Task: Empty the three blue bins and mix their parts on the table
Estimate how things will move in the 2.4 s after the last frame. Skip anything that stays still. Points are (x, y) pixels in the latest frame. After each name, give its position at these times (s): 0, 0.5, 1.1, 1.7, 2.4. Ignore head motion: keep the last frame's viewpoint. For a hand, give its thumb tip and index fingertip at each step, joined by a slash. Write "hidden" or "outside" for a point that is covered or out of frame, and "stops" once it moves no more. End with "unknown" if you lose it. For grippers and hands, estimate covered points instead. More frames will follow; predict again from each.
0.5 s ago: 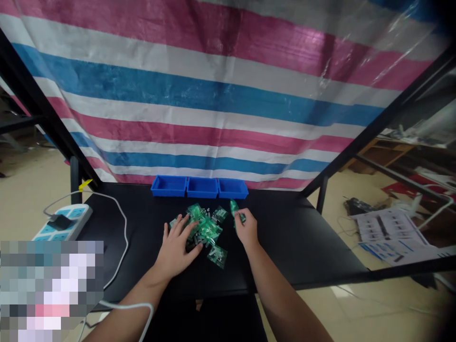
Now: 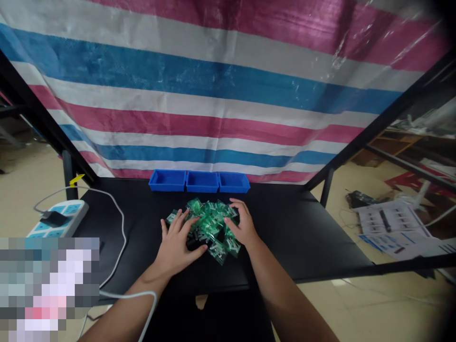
small green bag of screws: (218, 252) (217, 251) (226, 262) hidden hidden
left hand: (203, 245)/(199, 220) (197, 243)/(199, 238) (195, 285)/(203, 277) (192, 252)/(199, 246) (191, 259)/(200, 249)
right hand: (227, 219)/(229, 208) (218, 283)/(217, 257) (232, 293)/(224, 275) (225, 256)/(222, 243) (219, 277)/(214, 259)

